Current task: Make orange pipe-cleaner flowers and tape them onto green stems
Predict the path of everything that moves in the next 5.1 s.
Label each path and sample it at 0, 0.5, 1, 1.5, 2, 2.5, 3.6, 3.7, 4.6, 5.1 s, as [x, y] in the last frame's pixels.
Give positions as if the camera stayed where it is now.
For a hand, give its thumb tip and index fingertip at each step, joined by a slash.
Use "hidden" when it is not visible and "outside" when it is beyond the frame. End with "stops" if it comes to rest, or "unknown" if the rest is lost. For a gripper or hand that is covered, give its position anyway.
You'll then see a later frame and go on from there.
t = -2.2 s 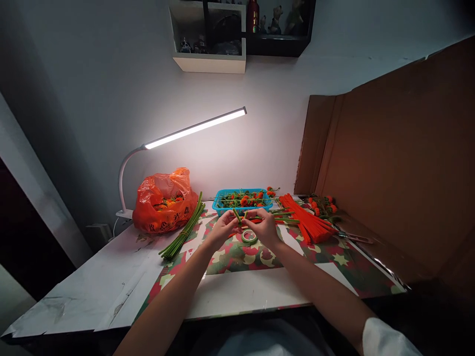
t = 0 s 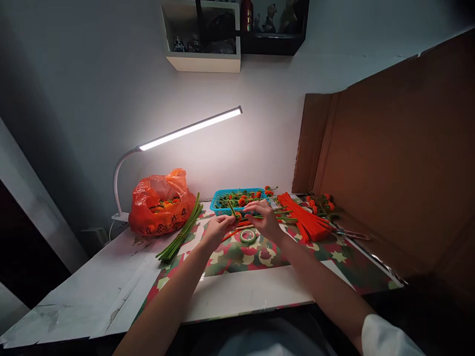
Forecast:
orange pipe-cleaner flower with green stem: [236, 216] [239, 219] [240, 217] [239, 214] [237, 215] [240, 220] [242, 224] [242, 225] [243, 226] [245, 227]
right hand: [245, 215]/[243, 213] [243, 219]/[241, 222] [244, 216]/[242, 220] [241, 213]/[242, 221] [245, 211]/[244, 213] [242, 217]/[242, 217] [241, 229]/[242, 228] [241, 228]/[242, 229] [246, 226]/[249, 231] [246, 227]/[248, 229]

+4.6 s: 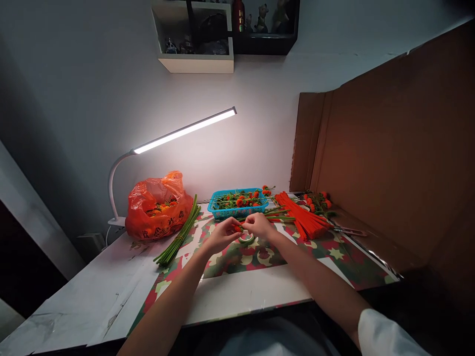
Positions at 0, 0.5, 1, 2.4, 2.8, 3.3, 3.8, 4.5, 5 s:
left hand: [244, 233]/[241, 229] [243, 234]/[244, 231] [238, 230]/[239, 229] [240, 231]/[238, 234] [238, 230]/[237, 233] [237, 226]/[237, 228] [242, 232]/[241, 229] stops
right hand: [244, 226]/[247, 232] [244, 227]/[246, 230] [243, 227]/[237, 230] [241, 230]/[240, 229] [241, 233]/[238, 234] [241, 228]/[240, 232] [244, 227]/[245, 229] [244, 218]/[243, 219] [241, 216]/[244, 222]

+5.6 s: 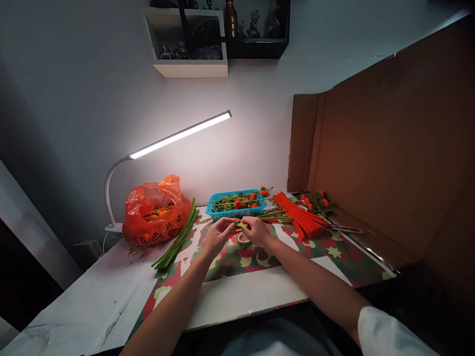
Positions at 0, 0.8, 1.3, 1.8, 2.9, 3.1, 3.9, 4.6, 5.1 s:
orange pipe-cleaner flower with green stem: [239, 224] [239, 224] [239, 225] [238, 224] [238, 223] [239, 223] [227, 226] [235, 231] [240, 234]
left hand: [236, 225]/[236, 223] [243, 229]/[239, 229] [240, 226]/[239, 228] [238, 226]/[235, 230] [236, 222]/[236, 221] [239, 226]/[237, 218] [230, 226]/[229, 223] [237, 231]/[235, 232] [239, 232]/[240, 234]
right hand: [241, 226]/[246, 231] [242, 222]/[245, 231] [239, 226]/[242, 233] [240, 228]/[245, 233] [242, 222]/[245, 230] [242, 223]/[246, 230] [238, 250]/[236, 245] [244, 233]/[244, 235] [241, 235]/[243, 236]

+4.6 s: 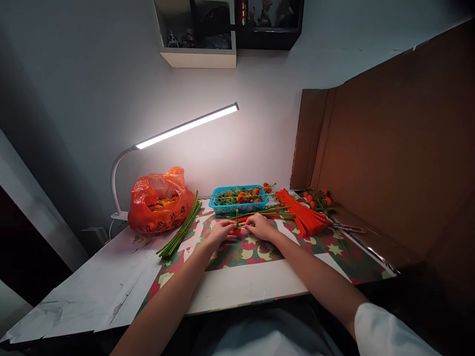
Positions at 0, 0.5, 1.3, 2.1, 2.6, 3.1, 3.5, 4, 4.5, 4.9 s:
left hand: [239, 224]/[237, 225] [241, 225]/[242, 228] [245, 230]/[242, 231] [243, 234]/[243, 233] [242, 236]/[242, 234] [240, 228]/[240, 233] [240, 234]/[240, 233] [241, 228]/[238, 232] stops

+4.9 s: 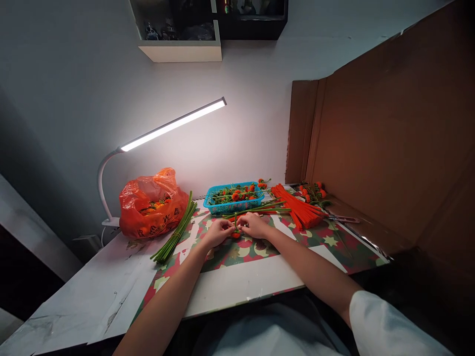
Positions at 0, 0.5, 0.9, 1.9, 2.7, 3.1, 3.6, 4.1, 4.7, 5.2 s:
left hand: [237, 228]/[234, 232] [237, 225]/[234, 230] [236, 226]/[233, 232] [238, 228]/[230, 228] [238, 223]/[236, 227] [236, 225]/[234, 230] [235, 224]/[236, 226] [236, 225]/[234, 222] stops

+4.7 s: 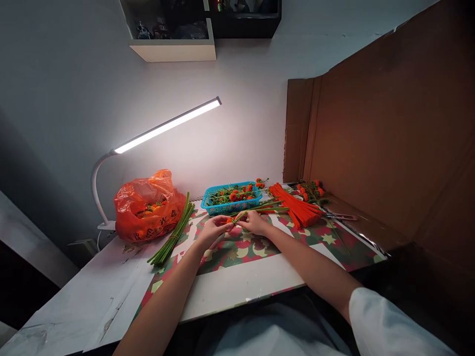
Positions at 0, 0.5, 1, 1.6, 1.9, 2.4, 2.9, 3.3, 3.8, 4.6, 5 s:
left hand: [235, 224]/[234, 221] [233, 221]/[234, 222] [235, 222]/[234, 223] [232, 215]/[233, 230] [236, 223]/[234, 216] [233, 220]/[235, 223] [231, 216]/[234, 225] [232, 217]/[231, 216] [235, 222]/[231, 221] [236, 228]/[232, 230] [235, 226]/[232, 230]

